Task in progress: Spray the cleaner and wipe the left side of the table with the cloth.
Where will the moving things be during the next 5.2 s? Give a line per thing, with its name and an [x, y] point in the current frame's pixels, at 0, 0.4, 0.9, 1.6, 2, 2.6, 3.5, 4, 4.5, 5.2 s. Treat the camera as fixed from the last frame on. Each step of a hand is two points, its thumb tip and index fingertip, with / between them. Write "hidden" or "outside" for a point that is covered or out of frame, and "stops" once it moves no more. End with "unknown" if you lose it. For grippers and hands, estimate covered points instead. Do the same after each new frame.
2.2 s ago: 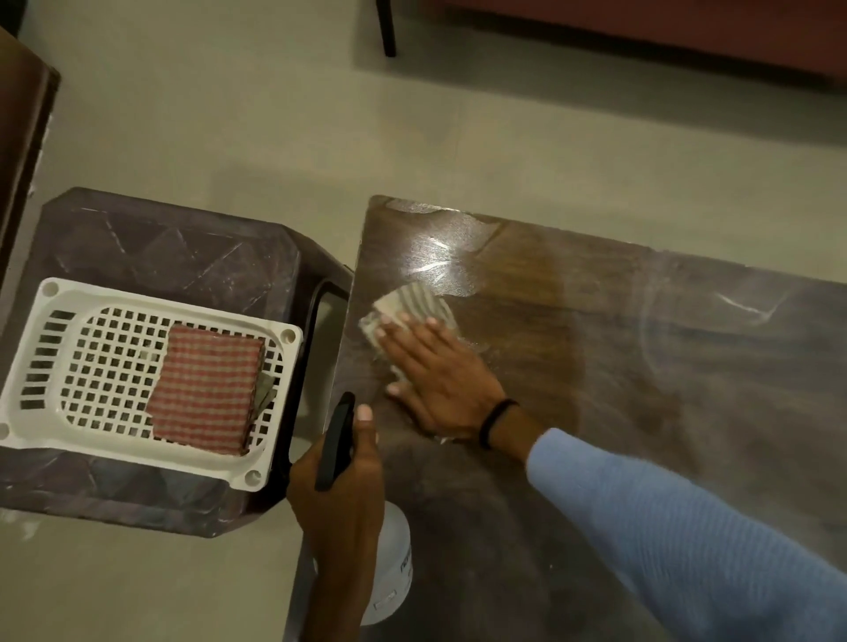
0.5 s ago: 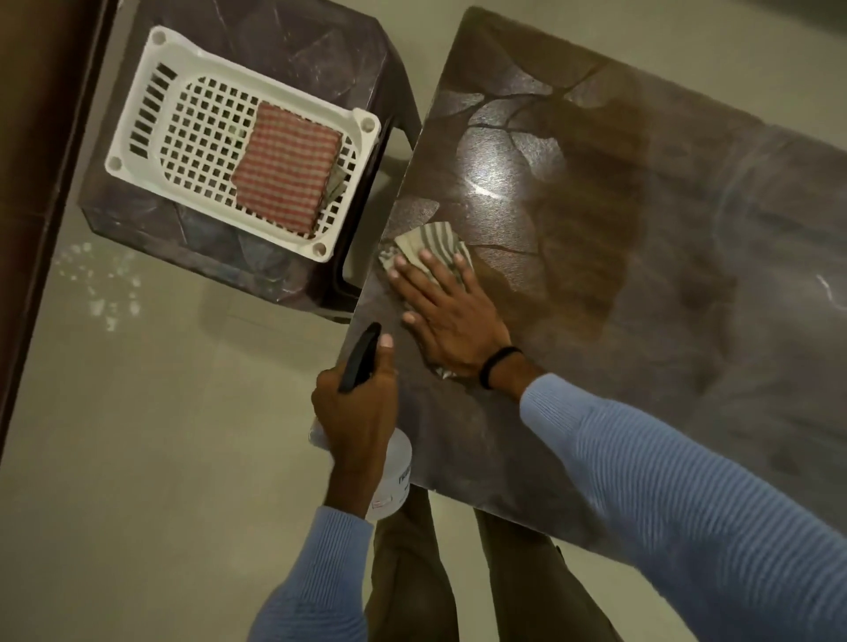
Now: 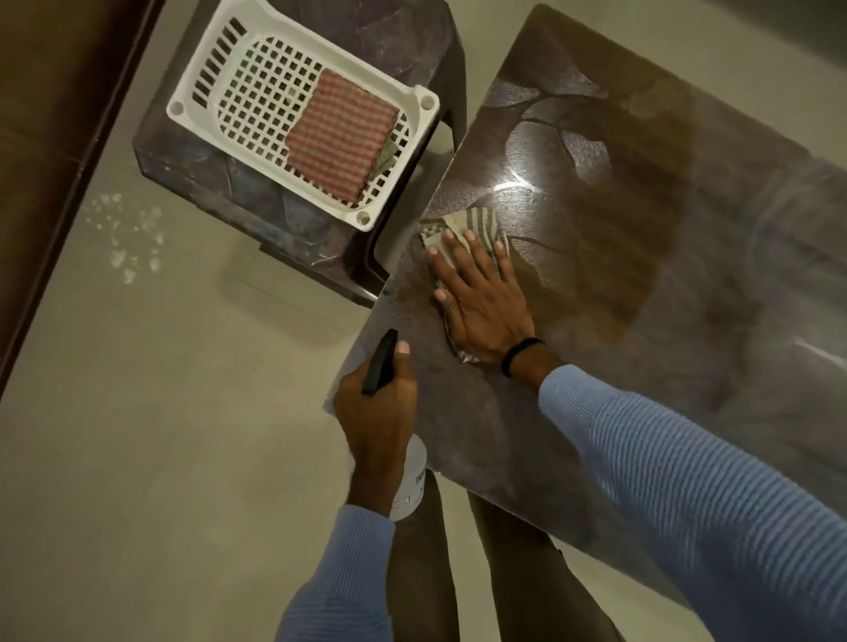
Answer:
white spray bottle with black trigger: [397, 447] [365, 473] [337, 495] [310, 507] [310, 502] [323, 503] [463, 502] [474, 487] [478, 471] [545, 409]
green and cream striped cloth: [466, 252] [424, 261] [410, 286] [363, 392] [359, 362] [410, 386] [573, 431] [584, 435] [543, 336] [608, 323]
left hand: [400, 341]/[409, 368] [364, 376]/[373, 390] [332, 398]/[344, 423] [282, 411]/[303, 424] [285, 409]/[306, 422] [306, 411]/[317, 418] [522, 426]/[510, 460] [529, 411]/[516, 441] [516, 388]/[511, 411] [578, 320]/[569, 342]
right hand: [443, 289]/[439, 246] [395, 299]/[398, 251] [382, 322]/[382, 277] [358, 447]/[336, 407] [338, 410]/[326, 366] [388, 425]/[394, 379] [537, 447]/[566, 412] [544, 442]/[579, 415] [498, 360]/[526, 323] [575, 349]/[595, 306]

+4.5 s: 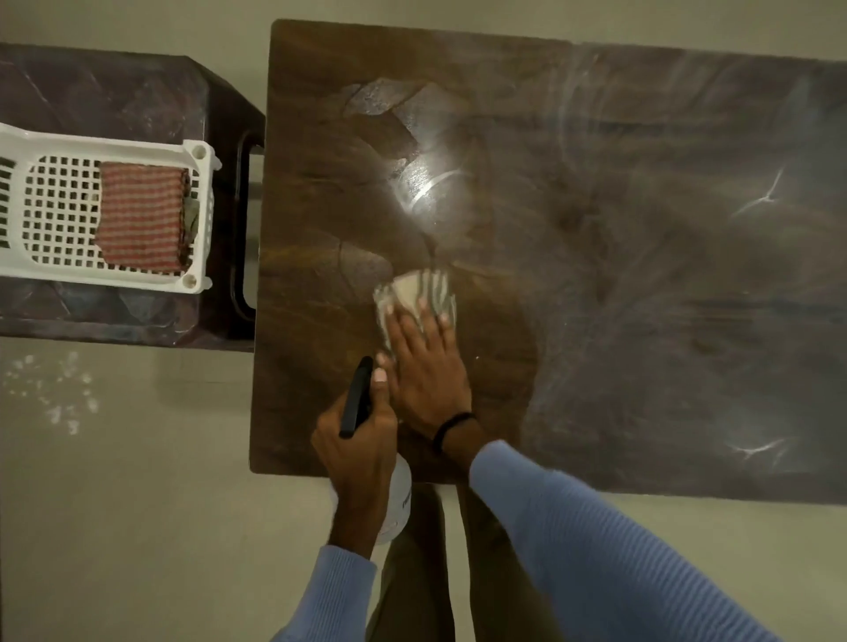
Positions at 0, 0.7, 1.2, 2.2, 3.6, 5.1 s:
white spray bottle with black trigger: [373, 469] [400, 384] [424, 315] [395, 255] [485, 211] [542, 215]
green and cream striped cloth: [417, 312] [468, 274] [466, 197] [458, 64] [574, 235] [599, 237]
left hand: [379, 375]/[390, 398] [398, 289]/[408, 311] [427, 223]/[436, 255] [408, 175]/[418, 202] [541, 110]/[533, 166] [585, 132]/[576, 175]
right hand: [386, 353]/[397, 307] [450, 310]/[450, 264] [446, 234]/[448, 186] [421, 91]/[438, 43] [538, 256]/[561, 218] [563, 258]/[584, 220]

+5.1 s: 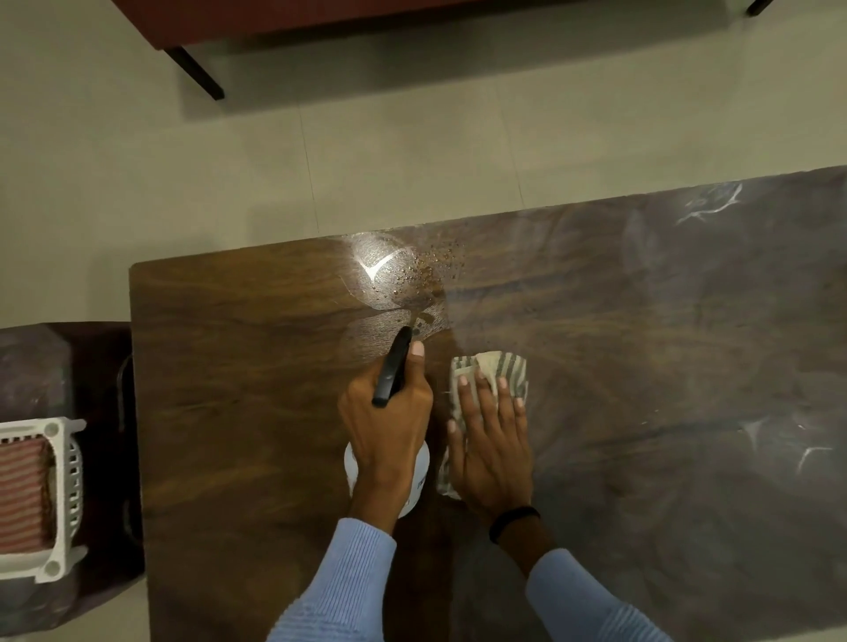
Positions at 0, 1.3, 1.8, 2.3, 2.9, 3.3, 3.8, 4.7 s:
white spray bottle with black trigger: [390, 439] [393, 505] [392, 561] [369, 620] outside outside outside outside
green and cream striped cloth: [486, 394] [425, 331] [426, 315] [477, 355] [496, 445] [562, 528] [512, 603] [616, 513]
left hand: [417, 346]/[422, 383] [393, 413]/[401, 435] [380, 465]/[393, 493] [362, 520]/[373, 528] [356, 621]/[366, 623] outside outside outside
right hand: [456, 423]/[468, 379] [408, 384]/[405, 333] [398, 365]/[403, 313] [434, 391]/[453, 342] [450, 481]/[472, 430] [524, 563]/[538, 510] outside/[490, 604] [586, 543]/[596, 492]

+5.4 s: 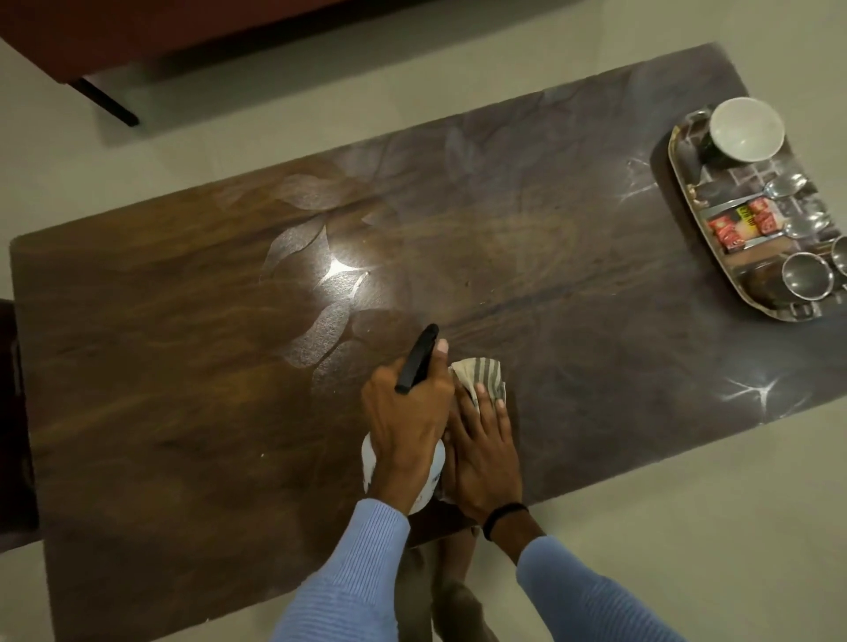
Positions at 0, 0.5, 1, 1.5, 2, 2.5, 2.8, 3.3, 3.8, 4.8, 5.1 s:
white spray bottle with black trigger: [409, 434] [372, 413] [340, 396] [331, 344] [330, 288] [326, 270] [324, 280] [335, 302] [366, 391] [464, 440] [521, 425]
green and cream striped cloth: [476, 394] [477, 391] [434, 316] [406, 238] [377, 174] [341, 158] [428, 184] [432, 269] [464, 289] [594, 365] [548, 362]
left hand: [440, 340]/[444, 378] [401, 330]/[405, 362] [364, 315]/[370, 339] [349, 267]/[359, 298] [333, 217]/[347, 255] [338, 220]/[339, 228] [341, 219]/[348, 242] [353, 229]/[360, 272] [385, 311]/[392, 341] [480, 360]/[482, 376] [538, 340]/[540, 356]
right hand: [442, 437]/[450, 388] [451, 423]/[462, 374] [414, 351]/[417, 309] [384, 274]/[388, 235] [356, 213]/[360, 175] [314, 196]/[322, 158] [410, 218]/[411, 180] [418, 309]/[413, 273] [444, 329]/[447, 288] [564, 389]/[574, 350] [527, 403]/[529, 359]

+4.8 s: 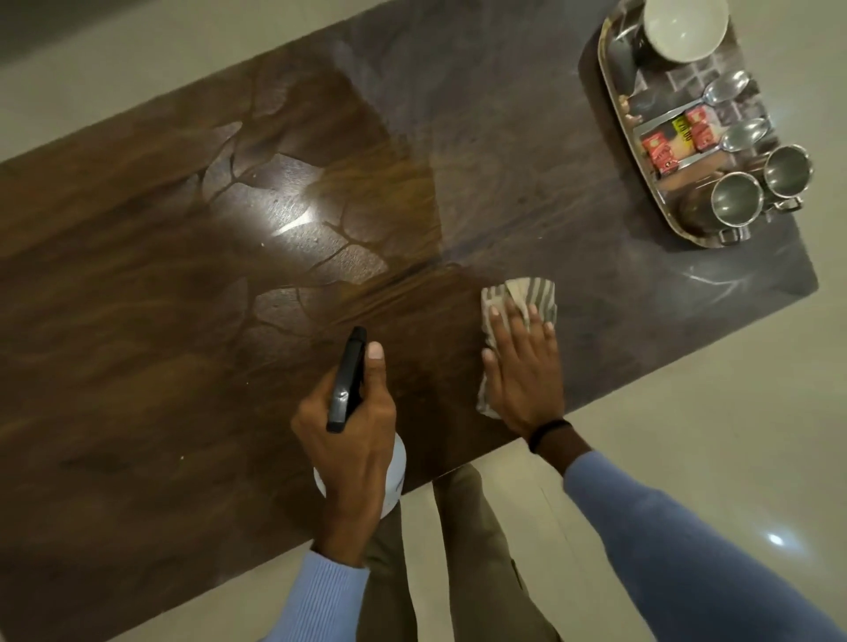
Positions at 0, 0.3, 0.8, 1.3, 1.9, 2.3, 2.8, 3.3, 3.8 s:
white spray bottle with black trigger: [360, 443] [426, 417] [445, 352] [433, 346] [396, 369] [384, 367] [381, 329] [342, 291] [315, 248]
green and cream striped cloth: [519, 320] [471, 323] [481, 324] [478, 324] [470, 327] [492, 223] [481, 235] [444, 188] [329, 96]
left hand: [373, 352]/[379, 368] [436, 321]/[442, 335] [467, 256]/[469, 292] [453, 283]/[449, 303] [420, 294]/[419, 318] [404, 284]/[403, 314] [390, 241]/[396, 273] [355, 206]/[367, 245] [331, 173]/[342, 217]
right hand: [489, 348]/[499, 306] [453, 368]/[451, 323] [446, 378]/[448, 332] [449, 373]/[451, 326] [451, 371]/[453, 324] [461, 253]/[469, 213] [464, 274]/[460, 228] [432, 232]/[424, 187] [314, 152]/[309, 101]

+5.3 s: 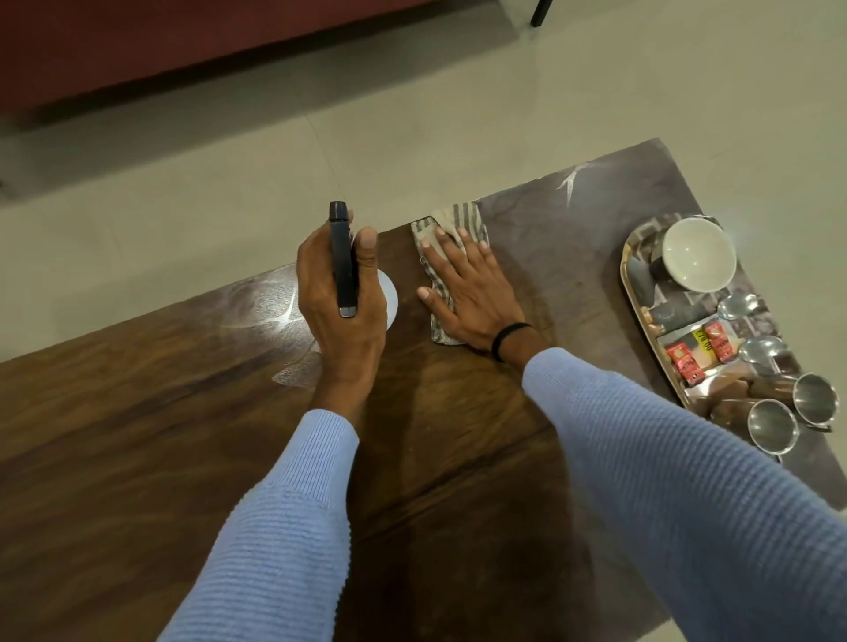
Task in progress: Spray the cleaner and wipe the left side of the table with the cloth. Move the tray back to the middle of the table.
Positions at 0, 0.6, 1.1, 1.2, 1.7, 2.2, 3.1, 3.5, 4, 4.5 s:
patterned serving tray with bowl, cups and spoons: [715, 336] [715, 336] [715, 336] [715, 336] [709, 337] [697, 355] [344, 525] [300, 525] [308, 521] [307, 521]
left hand: [365, 232]/[348, 225] [454, 406]/[429, 386] [630, 225]/[630, 234] [641, 222]/[634, 227] [660, 224]/[668, 232] [602, 251]/[613, 253] [135, 595]/[133, 570] [127, 619]/[133, 602] [142, 600]/[150, 583] [146, 598]/[153, 581]
right hand: [425, 288]/[431, 241] [558, 353]/[578, 317] outside/[824, 473] [829, 463]/[811, 458] [786, 431]/[775, 427] [809, 443]/[789, 423] [484, 458]/[475, 441] [420, 440]/[412, 425] [427, 445]/[422, 432] [429, 445]/[427, 427]

